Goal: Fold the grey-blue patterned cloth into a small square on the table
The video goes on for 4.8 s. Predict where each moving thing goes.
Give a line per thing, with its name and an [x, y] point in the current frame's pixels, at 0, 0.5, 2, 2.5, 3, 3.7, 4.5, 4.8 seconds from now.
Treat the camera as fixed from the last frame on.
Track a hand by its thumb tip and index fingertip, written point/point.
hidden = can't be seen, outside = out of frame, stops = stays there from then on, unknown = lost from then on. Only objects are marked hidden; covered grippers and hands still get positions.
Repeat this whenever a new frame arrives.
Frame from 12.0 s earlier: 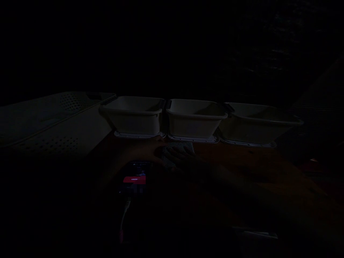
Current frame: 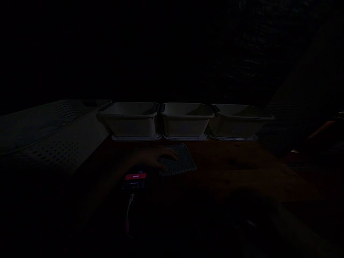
grey-blue patterned cloth: [176, 160] [176, 160] [176, 161] [176, 161] [177, 155] [177, 149] [172, 153] [171, 152]
left hand: [167, 170]/[179, 161] [167, 171]/[179, 161] [167, 153]/[169, 147] [167, 150]/[169, 146] [168, 141]/[169, 141] [167, 139]/[167, 138] [168, 137]/[167, 142] [166, 133]/[163, 142]
right hand: [222, 201]/[212, 192] [179, 150]/[175, 147] [179, 150]/[179, 149] [179, 148]/[180, 151] [179, 138]/[180, 139] [186, 130]/[190, 139] [176, 141]/[175, 145] [177, 140]/[178, 146]

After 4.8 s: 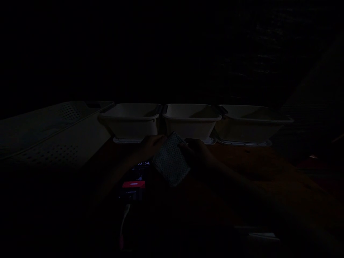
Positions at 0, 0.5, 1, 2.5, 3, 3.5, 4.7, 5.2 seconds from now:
grey-blue patterned cloth: [171, 159] [171, 165] [168, 153] [170, 160] [167, 150] [174, 149] [177, 160] [177, 159]
left hand: [167, 137]/[164, 146] [169, 137]/[167, 143] [163, 131]/[162, 137] [168, 135]/[167, 141] [160, 127]/[160, 134] [164, 133]/[164, 137] [165, 147]/[164, 150] [165, 148]/[163, 150]
right hand: [179, 145]/[181, 150] [178, 147]/[181, 153] [185, 140]/[187, 148] [181, 143]/[182, 151] [184, 141]/[188, 148] unknown

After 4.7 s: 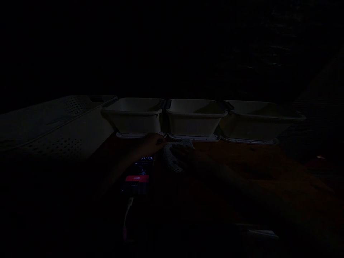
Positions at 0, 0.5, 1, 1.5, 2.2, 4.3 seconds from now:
right hand: [176, 163]/[171, 150] [175, 165]/[172, 150] [176, 163]/[171, 150] [176, 163]/[172, 150] [181, 160]/[175, 149] [180, 161]/[179, 148]

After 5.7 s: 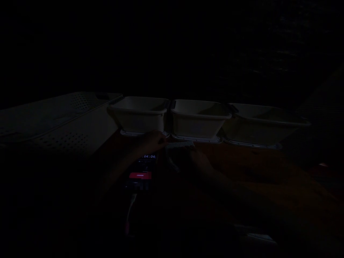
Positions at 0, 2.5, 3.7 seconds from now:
right hand: [184, 159]/[180, 154] [200, 150]/[196, 144] [175, 180]/[173, 153]

